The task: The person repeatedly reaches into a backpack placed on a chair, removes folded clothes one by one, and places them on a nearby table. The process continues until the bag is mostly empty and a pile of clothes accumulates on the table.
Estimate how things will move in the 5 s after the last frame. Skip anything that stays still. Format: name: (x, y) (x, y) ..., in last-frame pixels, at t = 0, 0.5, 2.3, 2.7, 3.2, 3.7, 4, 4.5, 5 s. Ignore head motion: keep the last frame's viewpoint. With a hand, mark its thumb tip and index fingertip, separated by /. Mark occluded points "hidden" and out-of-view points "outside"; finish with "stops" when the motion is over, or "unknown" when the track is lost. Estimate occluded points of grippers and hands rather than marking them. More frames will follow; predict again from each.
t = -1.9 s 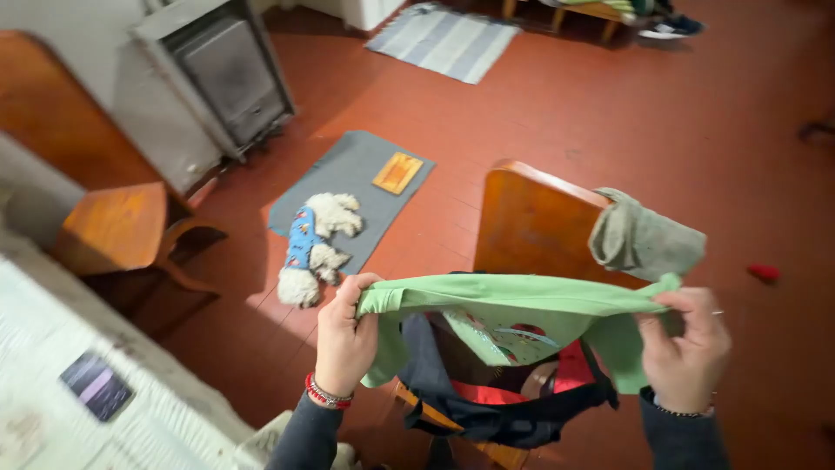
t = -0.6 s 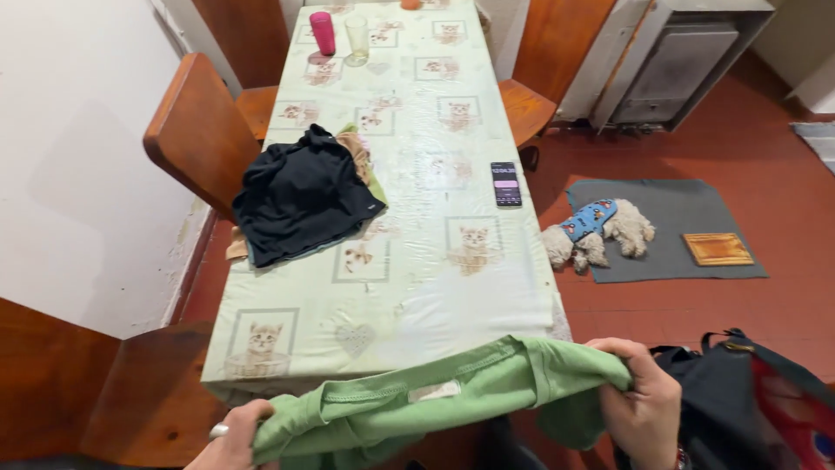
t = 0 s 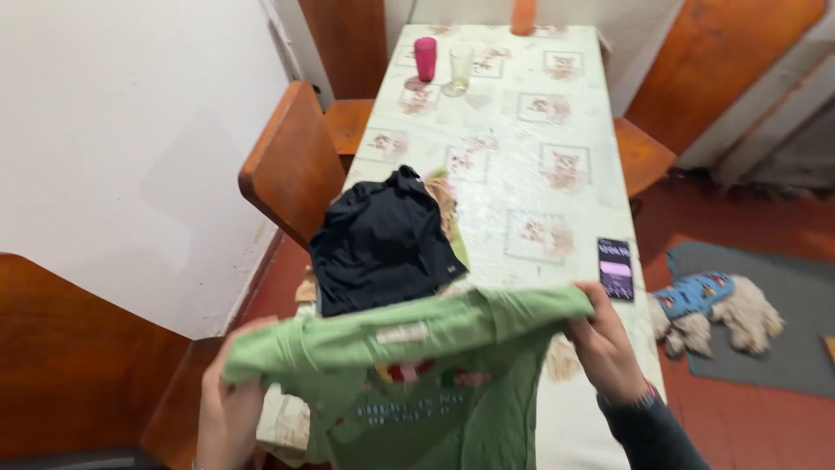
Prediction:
green printed t-shirt: (417, 385) (373, 228) (382, 227) stops
left hand: (262, 348)/(274, 323) (293, 199)/(282, 162) (421, 356)/(433, 320) (524, 437)/(540, 405) outside outside outside outside outside
right hand: (569, 307)/(561, 294) (438, 193)/(433, 165) outside outside outside outside outside outside outside

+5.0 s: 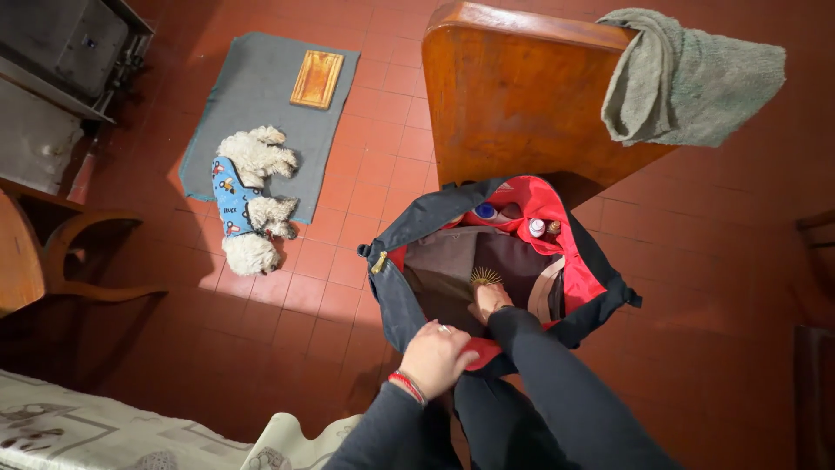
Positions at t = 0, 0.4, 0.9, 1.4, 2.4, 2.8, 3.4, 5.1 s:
light brown top: (444, 294) (486, 295) (531, 305) (579, 332) outside outside outside outside
black bag with red lining: (489, 277) (504, 291) stops
left hand: (476, 359)/(464, 347) (488, 336)/(465, 279) (486, 320)/(474, 303) (585, 440)/(619, 445) outside outside unknown
right hand: (470, 307)/(476, 298) (515, 313)/(515, 309) (618, 335)/(599, 320) (664, 355)/(688, 353) outside outside outside outside

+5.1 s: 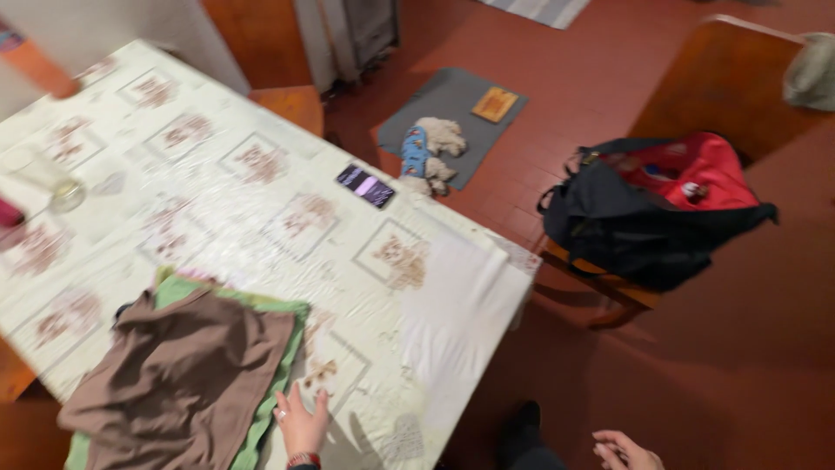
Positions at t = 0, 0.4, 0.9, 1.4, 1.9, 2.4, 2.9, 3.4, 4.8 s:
dark brown t-shirt with sun emblem: hidden (645, 205) (645, 205) (645, 205) (645, 205) (645, 205) (645, 205) (669, 190) (780, 93)
black bag with red lining: (652, 211) (652, 211) (652, 211) (652, 211) (652, 211) (642, 172) (620, 200) (608, 246) (608, 246)
left hand: (326, 393)/(294, 381) (418, 354)/(398, 335) (559, 306)/(546, 293) (601, 261)/(588, 252) (636, 213)/(644, 196) (632, 251)/(627, 256) (659, 214)/(645, 218) (652, 198)/(672, 188) (689, 51)/(694, 36)
right hand: (603, 445)/(602, 438) (654, 420)/(648, 412) (733, 440)/(724, 436) (733, 406)/(730, 400) (701, 266)/(699, 264) (658, 231)/(654, 231) (649, 235)/(657, 234) (641, 215)/(645, 211) outside

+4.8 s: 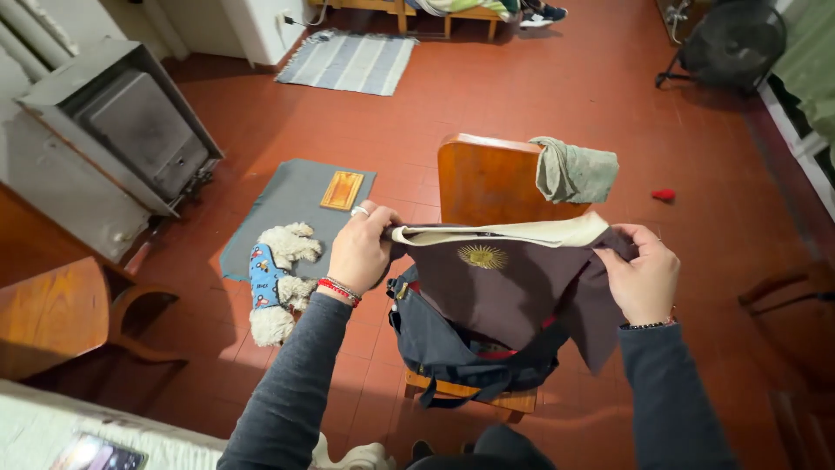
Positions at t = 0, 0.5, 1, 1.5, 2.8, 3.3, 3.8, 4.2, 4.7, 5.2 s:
dark brown t-shirt with sun emblem: (502, 285) (486, 310) (405, 441) outside outside outside stops
black bag with red lining: (476, 342) (476, 342) (476, 342) (476, 342) (476, 342) (476, 342) (476, 342) (476, 342) (476, 342) (476, 305)
left hand: (400, 240)/(396, 225) (339, 288)/(337, 279) outside outside outside outside outside outside/(384, 469) (471, 394)/(470, 352) (454, 349)/(438, 348)
right hand: (598, 243)/(612, 230) (598, 217)/(605, 212) (426, 332)/(416, 320) outside outside outside outside outside (524, 384)/(520, 368) (490, 338)/(503, 339)

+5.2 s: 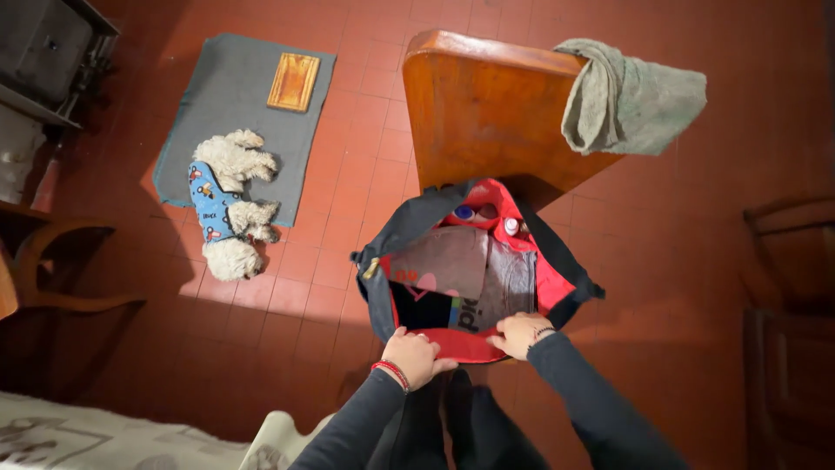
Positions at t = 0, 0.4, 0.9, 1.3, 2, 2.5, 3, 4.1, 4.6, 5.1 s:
gray t-shirt with pink flower: (446, 264) (450, 258) (457, 253) (466, 250) (559, 406) outside outside outside outside outside
left hand: (447, 363)/(427, 357) (420, 249)/(418, 248) (423, 242)/(422, 243) (416, 264)/(418, 262) (390, 422)/(399, 402) outside unknown
right hand: (491, 340)/(505, 336) (478, 247)/(489, 238) (483, 240)/(498, 217) (527, 260)/(533, 250) (706, 339)/(736, 331) outside outside outside outside outside

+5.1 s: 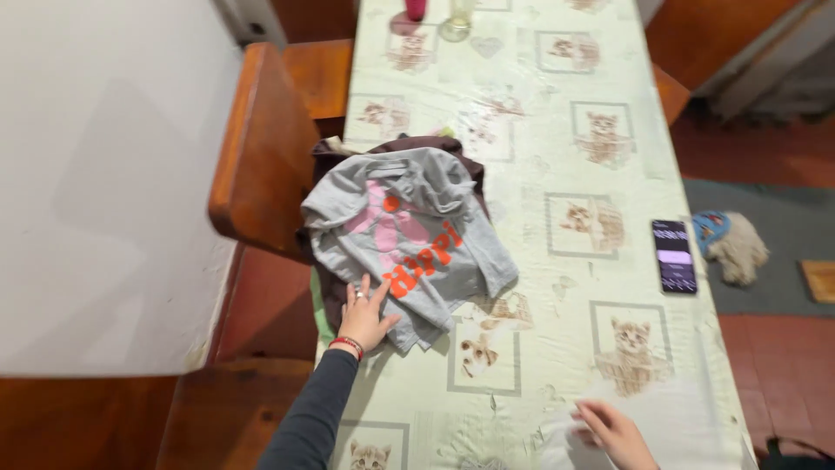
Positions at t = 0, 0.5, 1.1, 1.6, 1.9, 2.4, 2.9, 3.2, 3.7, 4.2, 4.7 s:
left hand: (396, 316)/(389, 281) (396, 320)/(382, 279) (432, 326)/(428, 293) (621, 465)/(630, 423) outside outside outside outside outside outside outside
right hand: (585, 408)/(578, 405) outside outside outside outside outside outside outside outside outside outside

